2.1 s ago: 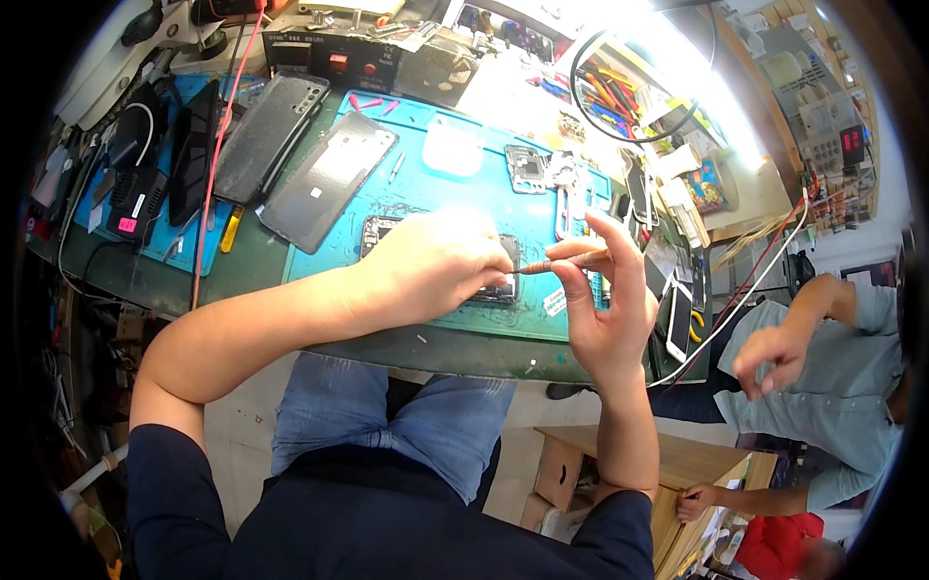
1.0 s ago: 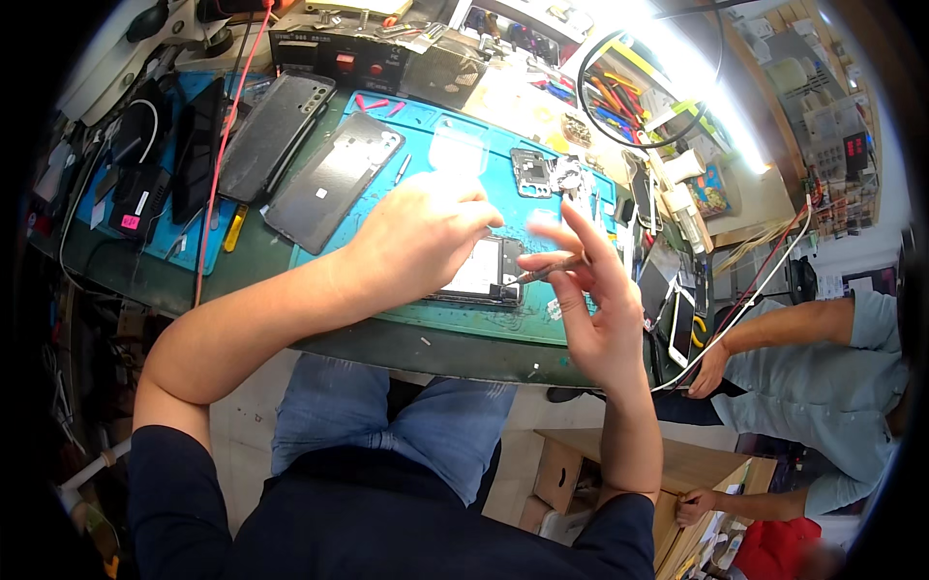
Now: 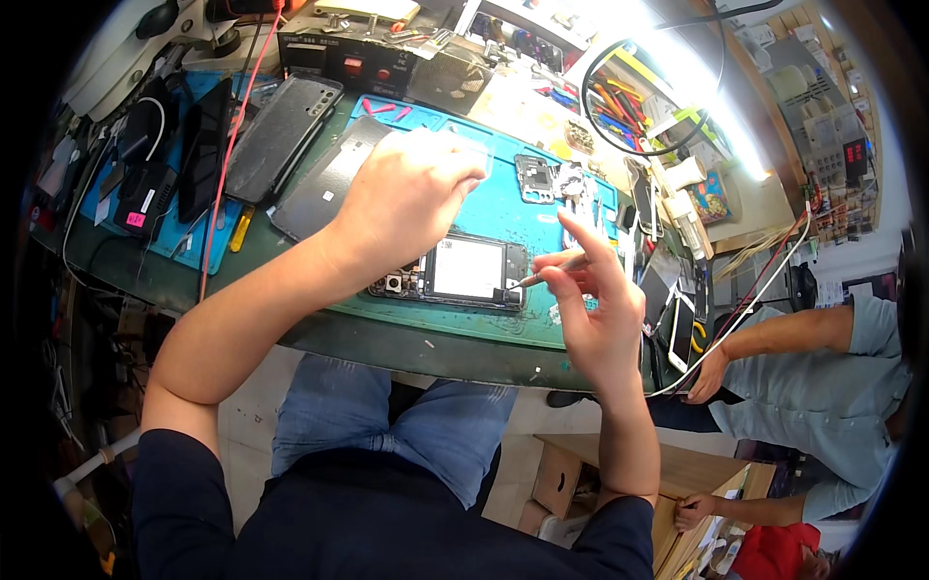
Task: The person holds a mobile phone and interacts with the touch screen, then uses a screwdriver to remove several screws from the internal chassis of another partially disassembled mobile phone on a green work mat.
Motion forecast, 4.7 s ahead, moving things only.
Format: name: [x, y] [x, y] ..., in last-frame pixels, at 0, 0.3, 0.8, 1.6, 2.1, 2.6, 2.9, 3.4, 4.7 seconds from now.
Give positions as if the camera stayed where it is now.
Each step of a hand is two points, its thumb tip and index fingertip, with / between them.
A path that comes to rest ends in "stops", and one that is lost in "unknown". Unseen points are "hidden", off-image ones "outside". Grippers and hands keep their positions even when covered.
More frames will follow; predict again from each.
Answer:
copper-colored precision screwdriver: [557, 270] [555, 268] [527, 156] [537, 169] [561, 233] [560, 229] [561, 232] [557, 228] [556, 226]
left hand: [468, 185]/[477, 174] [460, 168]/[464, 158] [435, 150]/[440, 138] [464, 193]/[460, 182] [500, 255]/[507, 243] [491, 251]/[512, 242] [494, 250]/[511, 244] [496, 245]/[501, 239] [431, 141]/[434, 128]
right hand: [552, 272]/[568, 208] [569, 255]/[596, 193] [536, 147]/[559, 114] [546, 165]/[568, 119] [562, 226]/[581, 175] [557, 225]/[576, 177] [553, 233]/[562, 188] [547, 228]/[568, 169] [556, 219]/[579, 163]

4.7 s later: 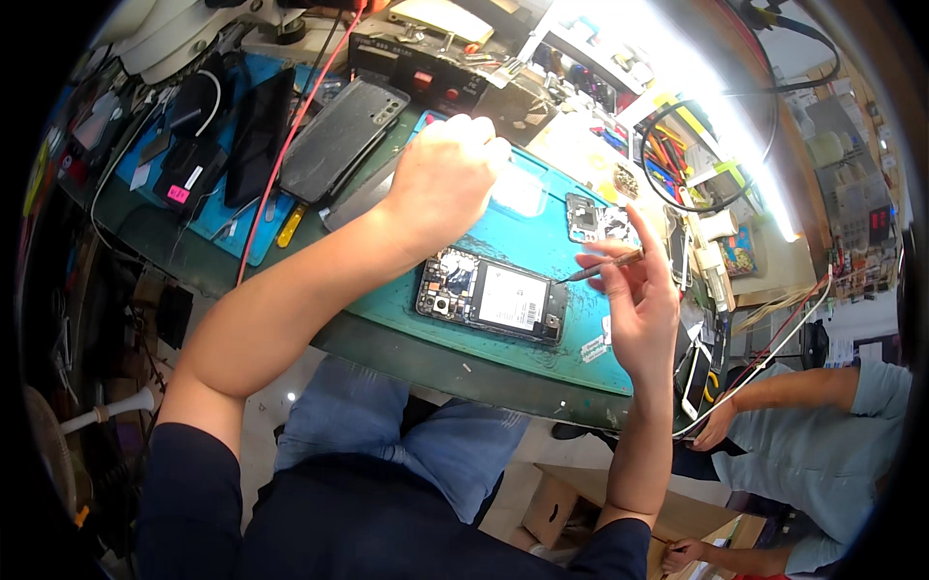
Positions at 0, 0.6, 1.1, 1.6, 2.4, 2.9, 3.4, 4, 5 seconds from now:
copper-colored precision screwdriver: [599, 268] [597, 266] [601, 268] [604, 193] [583, 190] [616, 282] [609, 328] [602, 336] [601, 331]
left hand: [490, 169]/[494, 155] [495, 169]/[495, 156] [494, 171]/[496, 158] [488, 170]/[491, 163] [519, 195]/[511, 189] [546, 292]/[546, 285] [533, 332]/[563, 329] [538, 315]/[565, 315] [516, 155]/[529, 146]
right hand: [600, 262]/[628, 211] [594, 263]/[619, 206] [604, 264]/[626, 209] [613, 190]/[636, 158] [595, 185]/[620, 148] [620, 279]/[650, 234] [608, 323]/[638, 273] [595, 335]/[619, 283] [599, 324]/[634, 267]

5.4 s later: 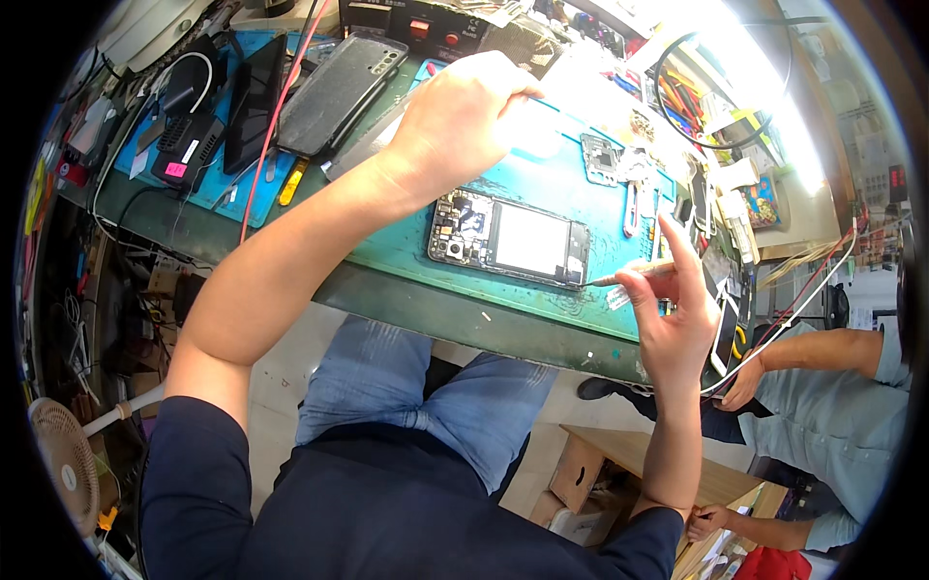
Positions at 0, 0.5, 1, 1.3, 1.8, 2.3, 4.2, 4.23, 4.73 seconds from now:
copper-colored precision screwdriver: [629, 275] [637, 150] [592, 125] [595, 137] [614, 147] [647, 210] [633, 209] stops
left hand: [523, 96]/[538, 87] [529, 260]/[530, 255] [512, 124]/[513, 111] [523, 142]/[528, 128] [539, 161]/[532, 155] [556, 235]/[593, 204] [510, 119]/[510, 109] [510, 122]/[510, 113] [507, 126]/[504, 116]
right hand: [634, 275]/[660, 215] [653, 150]/[685, 117] [599, 119]/[629, 90] [603, 129]/[634, 95] [622, 142]/[653, 104] [641, 199]/[672, 154] [633, 206]/[648, 151] [635, 203]/[652, 148] [626, 197]/[651, 142]

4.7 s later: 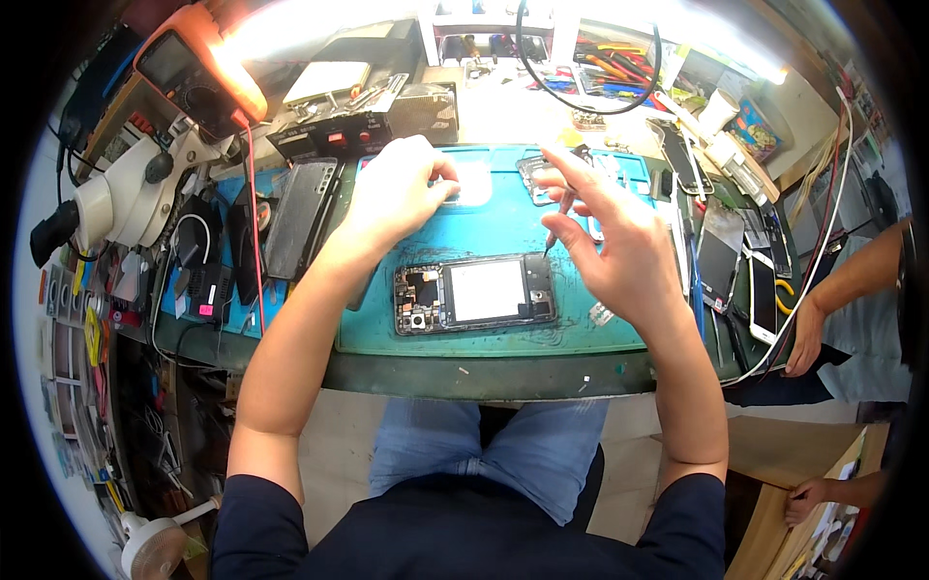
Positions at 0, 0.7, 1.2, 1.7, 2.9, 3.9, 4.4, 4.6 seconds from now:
copper-colored precision screwdriver: [560, 215] [560, 224] [581, 196] [584, 195] [584, 240] [580, 260] [589, 256] [591, 256]
left hand: [449, 186]/[443, 178] [471, 190]/[468, 178] [508, 241]/[517, 211] [513, 237]/[517, 207] [529, 284]/[551, 258] [469, 167]/[477, 145] [446, 145]/[450, 124] [436, 144]/[441, 124]
right hand: [554, 212]/[546, 146] [562, 218]/[543, 160] [577, 193]/[588, 129] [589, 189]/[615, 119] [583, 239]/[583, 180] [591, 244]/[585, 179] [589, 248]/[599, 182] [593, 247]/[597, 181]

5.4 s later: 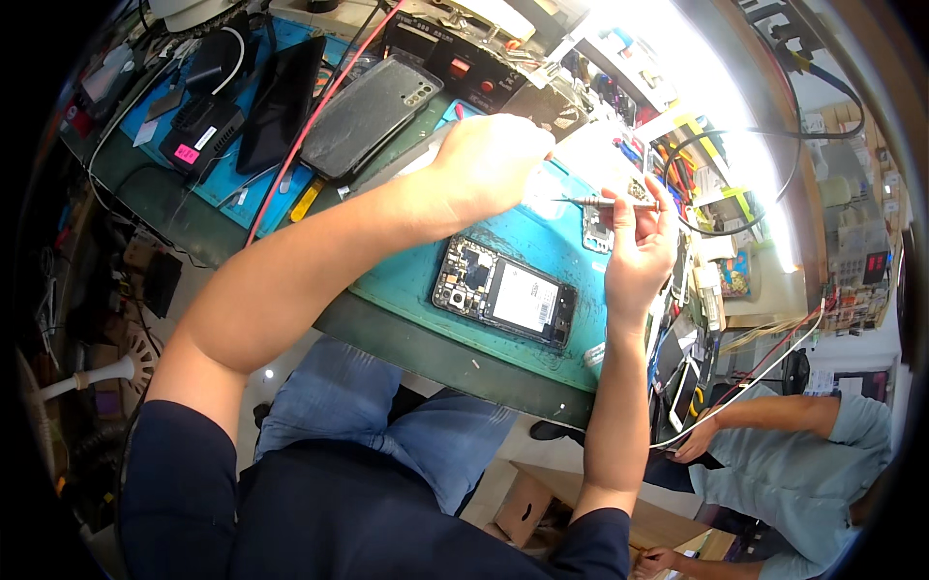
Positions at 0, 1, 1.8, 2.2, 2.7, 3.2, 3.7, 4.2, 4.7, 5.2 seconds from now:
copper-colored precision screwdriver: [607, 202] [636, 220] [648, 297] [643, 242] [643, 243] [664, 268] [644, 293] [627, 309] [621, 307] [617, 303]
left hand: [537, 164]/[537, 155] [544, 192]/[537, 185] [562, 188]/[553, 180] [572, 220]/[562, 206] [574, 235]/[566, 221] [486, 248]/[479, 215] [573, 257]/[580, 245] [548, 308]/[569, 312] [549, 314]/[566, 313] [551, 310]/[563, 307]
right hand: [623, 198]/[642, 176] [653, 218]/[678, 191] [663, 288]/[699, 258] [665, 240]/[695, 214] [664, 243]/[693, 215] [682, 264]/[714, 242] [654, 287]/[693, 252] [626, 302]/[661, 265] [618, 303]/[646, 268] [618, 303]/[641, 265]

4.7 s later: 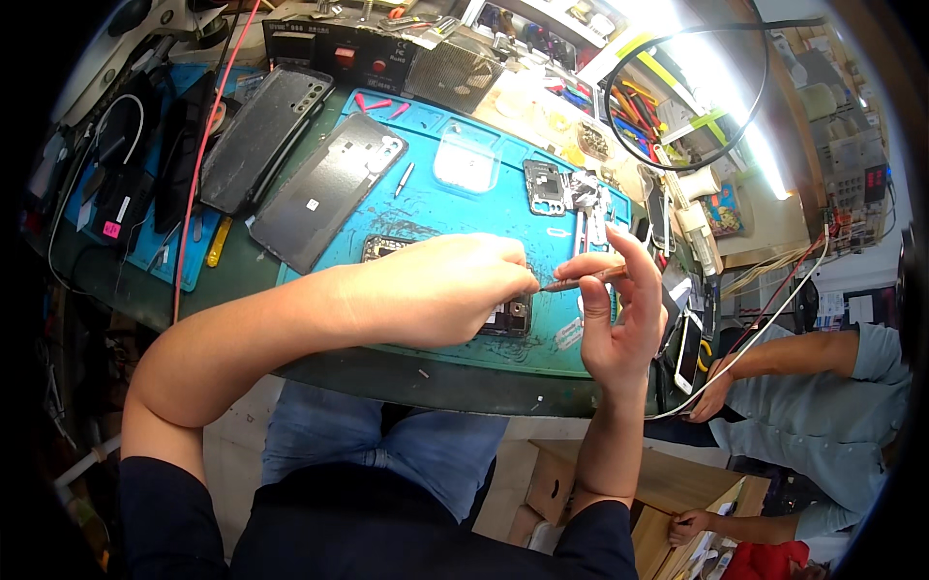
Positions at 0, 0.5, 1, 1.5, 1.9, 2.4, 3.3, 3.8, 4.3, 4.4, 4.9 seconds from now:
copper-colored precision screwdriver: [584, 280] [579, 275] [582, 276] [578, 275] [580, 272] [576, 275] [584, 274] [586, 274] [608, 252] [609, 202] [525, 161]
left hand: [503, 301]/[526, 295] [507, 295]/[522, 288] [518, 250]/[529, 242] [489, 182]/[501, 169] [492, 220]/[510, 212] [482, 308]/[523, 303] [457, 137]/[480, 135] [451, 135]/[473, 135] [430, 106]/[449, 98] [420, 106]/[437, 93] [435, 130]/[446, 117]
right hand: [580, 274]/[605, 228] [581, 274]/[599, 225] [590, 267]/[612, 212] [587, 265]/[616, 205] [583, 268]/[609, 206] [584, 266]/[604, 207] [589, 267]/[612, 216] [591, 269]/[613, 221] [619, 246]/[650, 194] [627, 199]/[660, 156] [536, 159]/[558, 125]

